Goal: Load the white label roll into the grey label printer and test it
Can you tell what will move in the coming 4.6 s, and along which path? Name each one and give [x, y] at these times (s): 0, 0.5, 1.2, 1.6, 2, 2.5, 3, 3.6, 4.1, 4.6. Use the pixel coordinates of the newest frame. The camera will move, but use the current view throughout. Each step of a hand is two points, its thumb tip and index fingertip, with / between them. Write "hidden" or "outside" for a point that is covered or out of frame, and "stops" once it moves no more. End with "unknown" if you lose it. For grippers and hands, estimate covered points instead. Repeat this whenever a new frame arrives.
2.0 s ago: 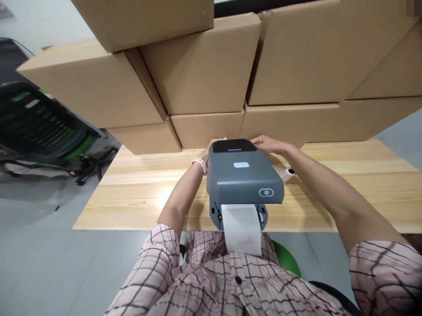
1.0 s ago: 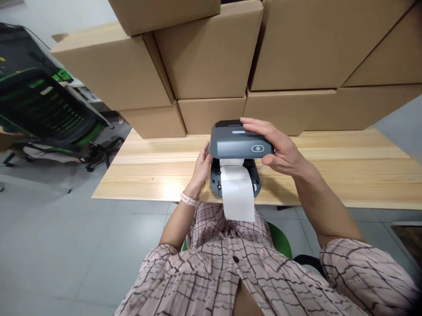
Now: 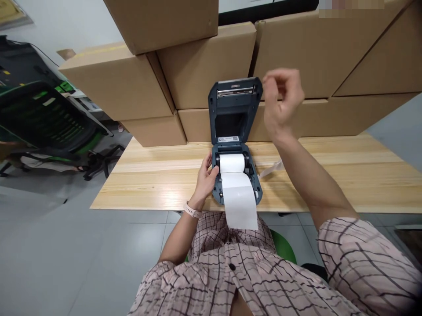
large white label roll: [232, 163] [231, 165] [280, 136] [262, 149] stops
small white paper roll: [278, 165] [278, 165] [278, 165] [278, 165] [278, 165] [284, 173] [262, 174] [236, 176] [232, 173] [233, 172]
right hand: [259, 83]/[250, 83] [226, 175]/[220, 158] [274, 145]/[273, 123] [259, 154]/[260, 139] [276, 155]/[273, 144] [279, 181]/[275, 169] unknown

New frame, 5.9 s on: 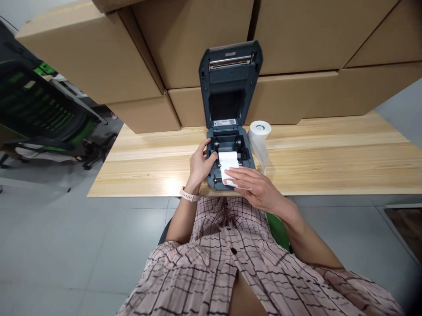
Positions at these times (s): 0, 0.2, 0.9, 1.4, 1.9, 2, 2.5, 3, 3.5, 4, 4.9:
grey label printer: [228, 127] [228, 127] [228, 127] [228, 127] [228, 127] [228, 127] [229, 154] stops
left hand: [215, 153]/[212, 139] [215, 153]/[212, 139] [217, 152]/[213, 138] [231, 182]/[216, 154] [231, 186]/[202, 158] [231, 187]/[199, 159] [231, 191]/[198, 161] [221, 170]/[204, 151] [225, 171]/[207, 152] [229, 197]/[235, 208] [195, 180]/[203, 183]
right hand: [235, 187]/[223, 182] [235, 188]/[223, 183] [236, 190]/[223, 185] [247, 227]/[229, 202] [279, 26]/[261, 23] [281, 16]/[247, 27] [257, 171]/[241, 161] [250, 179]/[239, 171] [250, 177]/[242, 171] [252, 177]/[240, 172] [240, 175]/[235, 163]

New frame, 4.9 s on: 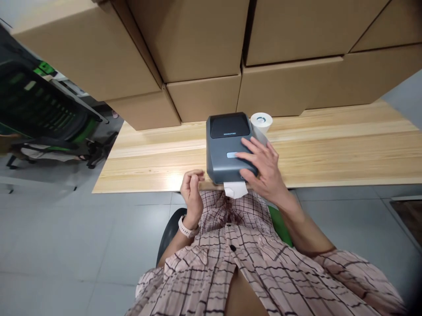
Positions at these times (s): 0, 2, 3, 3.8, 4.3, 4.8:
grey label printer: [231, 148] [229, 127] [228, 119] stops
large white label roll: [260, 126] [260, 126] [260, 126] [259, 125] [229, 139] [225, 143]
small white paper roll: hidden [257, 116] [293, 153] [276, 147] stops
left hand: [195, 173]/[203, 176] [217, 150]/[206, 118] [216, 147]/[203, 122] [214, 148]/[204, 122] stops
right hand: [240, 166]/[235, 154] [251, 125]/[237, 90] [289, 157]/[289, 138] [259, 133]/[252, 118] [229, 152]/[222, 136] [221, 152]/[216, 138]

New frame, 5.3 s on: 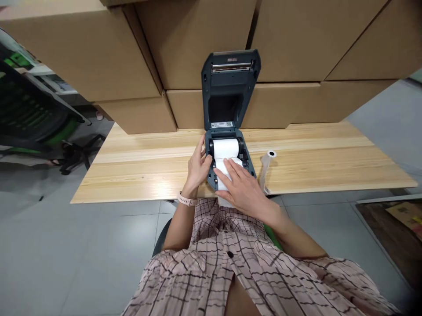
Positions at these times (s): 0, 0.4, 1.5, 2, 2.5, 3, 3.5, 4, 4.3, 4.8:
grey label printer: [226, 129] [226, 129] [226, 129] [226, 129] [230, 154] [230, 155] [232, 156] [232, 164] stops
left hand: [212, 154]/[205, 134] [212, 155]/[207, 136] [228, 173]/[205, 152] [228, 186]/[206, 162] [216, 183]/[198, 160] [220, 168]/[206, 151] [219, 194]/[209, 185] [236, 213]/[226, 216] [211, 197]/[208, 197] [214, 180]/[207, 164]
right hand: [215, 191]/[213, 170] [218, 192]/[214, 172] [234, 194]/[224, 181] [278, 51]/[247, 49] [263, 189]/[245, 161] [248, 177]/[242, 171] [258, 174]/[242, 172] [249, 172]/[234, 165] [226, 177]/[227, 165] [253, 175]/[250, 154]

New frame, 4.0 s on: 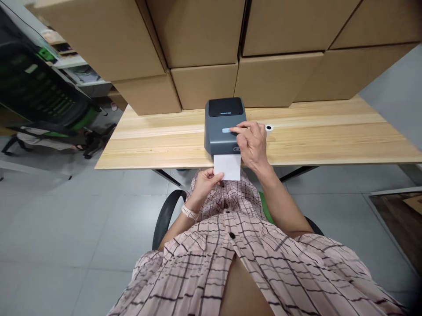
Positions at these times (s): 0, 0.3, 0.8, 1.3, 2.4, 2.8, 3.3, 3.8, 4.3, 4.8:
grey label printer: [226, 128] [226, 128] [225, 130] [227, 125] [223, 107] [224, 103] stops
large white label roll: [223, 123] [223, 123] [223, 123] [223, 123] [223, 123] [223, 124] [235, 104] [254, 101] [250, 107] [250, 107]
small white paper roll: [269, 129] [269, 129] [269, 129] [269, 129] [269, 129] [269, 129] [269, 129] [269, 129] [269, 129] [285, 129]
left hand: [228, 174]/[220, 180] [207, 162]/[205, 164] [209, 145]/[205, 136] [201, 141]/[203, 130] [207, 111]/[199, 93] [209, 132]/[212, 122] [210, 132]/[213, 120] stops
right hand: [238, 135]/[229, 134] [219, 141]/[222, 135] [245, 142]/[244, 126] [254, 136]/[246, 123] [240, 2]/outside [219, 131]/[216, 119] [239, 117]/[219, 92] [252, 106]/[249, 81] [259, 116]/[260, 98] [282, 131]/[269, 124]

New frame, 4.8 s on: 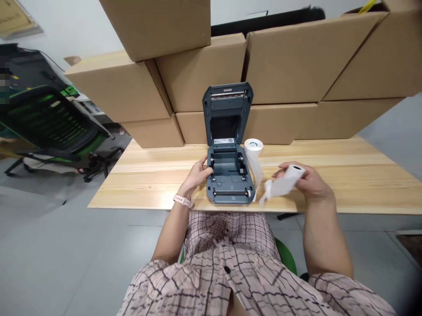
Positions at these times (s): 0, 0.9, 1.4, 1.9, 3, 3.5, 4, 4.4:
grey label printer: [228, 147] [228, 147] [228, 147] [228, 147] [228, 147] [228, 159] [228, 169] [229, 169]
small white paper roll: [292, 175] [223, 172] [226, 172] [225, 172] [229, 172] [229, 172] hidden hidden
left hand: [214, 171]/[216, 156] [214, 169]/[211, 155] [214, 167]/[210, 155] [214, 167]/[214, 157] [228, 188]/[202, 161] [230, 206]/[203, 171] [219, 184]/[198, 163] [221, 188]/[206, 168]
right hand: [290, 180]/[275, 167] [225, 183]/[215, 177] [225, 207]/[215, 186] [236, 200]/[218, 195] [252, 184]/[240, 169] unknown

